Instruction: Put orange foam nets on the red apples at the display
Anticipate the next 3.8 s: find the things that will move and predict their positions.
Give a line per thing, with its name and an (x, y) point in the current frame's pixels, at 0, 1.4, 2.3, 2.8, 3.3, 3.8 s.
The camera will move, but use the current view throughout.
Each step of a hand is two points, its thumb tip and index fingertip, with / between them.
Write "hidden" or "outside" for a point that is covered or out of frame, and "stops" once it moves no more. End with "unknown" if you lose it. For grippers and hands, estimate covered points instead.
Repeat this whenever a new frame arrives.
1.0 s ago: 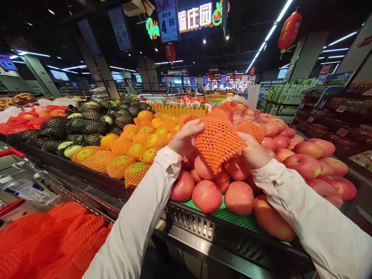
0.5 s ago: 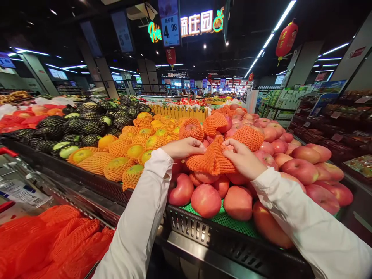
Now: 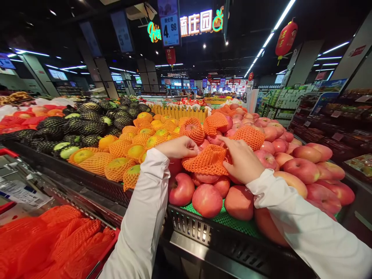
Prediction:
orange foam net: (208, 160) (204, 163) (200, 169) (209, 155) (215, 135) (233, 137)
red apple: (206, 176) (206, 176) (210, 172) (220, 158) (234, 141) (236, 139)
left hand: (199, 156)/(194, 158) (208, 160)/(209, 159) (202, 155)/(205, 159) (218, 138)/(215, 141) (206, 121)/(214, 120) (223, 149)/(217, 140)
right hand: (227, 159)/(218, 141) (212, 177)/(219, 173) (210, 180)/(211, 163) (212, 169)/(217, 148) (222, 151)/(234, 124) (243, 132)/(232, 129)

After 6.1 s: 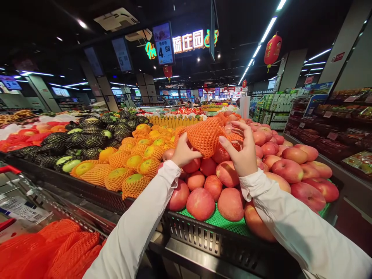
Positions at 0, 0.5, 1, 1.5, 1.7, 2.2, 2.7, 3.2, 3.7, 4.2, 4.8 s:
orange foam net: (206, 136) (209, 142) (213, 144) (202, 162) (200, 172) stops
red apple: (205, 139) (209, 143) (213, 145) (202, 164) (200, 173) stops
orange foam net: (206, 130) (206, 130) (206, 130) (206, 130) (206, 130) (206, 130) (206, 130) (208, 131) (203, 137) (199, 142) (201, 145)
left hand: (210, 153)/(200, 132) (206, 157)/(197, 144) (206, 157)/(208, 140) (185, 135)/(186, 131) (185, 136)/(186, 132) (187, 138)/(188, 134) (192, 138)/(193, 135) (200, 139)/(207, 139) (209, 146)/(204, 149) (212, 154)/(204, 150) (194, 135)/(194, 133)
right hand: (220, 138)/(229, 125) (203, 155)/(221, 129) (208, 155)/(220, 132) (205, 175)/(200, 150) (203, 190)/(192, 163) (200, 162)/(199, 152) (196, 174)/(189, 162) (202, 157)/(199, 155) (207, 151)/(214, 150) (206, 157)/(207, 156) (208, 157)/(208, 160)

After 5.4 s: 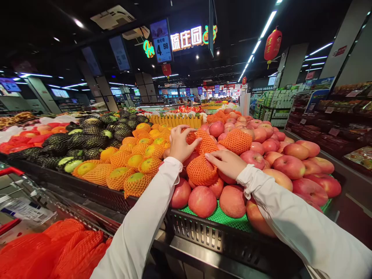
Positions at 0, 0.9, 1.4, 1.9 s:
orange foam net: (205, 143) (207, 138) (203, 126) (212, 131)
left hand: (200, 139)/(197, 134) (203, 137)/(200, 126) (202, 135)/(188, 115) (207, 147)/(198, 121)
right hand: (205, 154)/(210, 166) (222, 140)/(217, 136) (222, 137)/(219, 138) (220, 139)/(215, 138)

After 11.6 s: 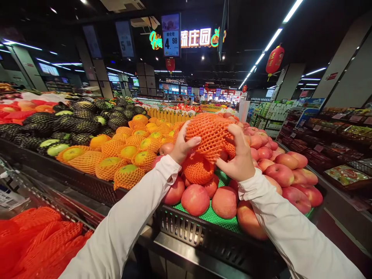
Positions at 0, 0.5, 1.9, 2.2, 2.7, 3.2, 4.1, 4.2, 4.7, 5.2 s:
orange foam net: (208, 136) (210, 140) (226, 141) (224, 140) (225, 140) (227, 138) (224, 142) (223, 138) (224, 137) (226, 134)
red apple: (213, 139) (213, 142) (227, 143) (226, 141) (227, 141) (228, 140) (224, 143) (223, 139) (225, 139) (227, 136)
left hand: (200, 139)/(198, 123) (207, 148)/(205, 128) (216, 154)/(208, 148) (213, 153)/(203, 147) (214, 151)/(204, 138) (214, 147)/(202, 142) (206, 149)/(207, 142) (206, 149)/(205, 143) (204, 146)/(196, 143) (210, 144)/(201, 137)
right hand: (215, 154)/(223, 128) (210, 160)/(221, 130) (229, 133)/(224, 129) (230, 132)/(220, 131) (231, 132)/(223, 129) (235, 131)/(225, 129) (237, 130)/(217, 129) (226, 138)/(218, 129) (222, 140)/(220, 129) (222, 139)/(220, 127)

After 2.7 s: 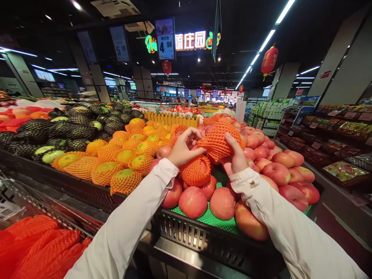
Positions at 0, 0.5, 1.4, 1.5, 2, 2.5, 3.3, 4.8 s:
orange foam net: (220, 141) (222, 139) (219, 143) (218, 139) (218, 138) (221, 135) (218, 161) (220, 172)
red apple: (222, 143) (223, 141) (219, 144) (218, 141) (220, 140) (222, 137) (219, 162) (220, 172)
left hand: (210, 153)/(199, 140) (209, 148)/(198, 144) (202, 151)/(202, 144) (202, 150)/(201, 145) (199, 148)/(192, 145) (205, 145)/(196, 139) (205, 143)/(200, 144) (198, 171)/(192, 164)
right hand: (225, 133)/(218, 131) (229, 132)/(220, 130) (230, 131)/(212, 130) (219, 139)/(213, 130) (216, 142)/(215, 130) (216, 140)/(215, 129) (218, 177)/(220, 153) (220, 181)/(222, 158)

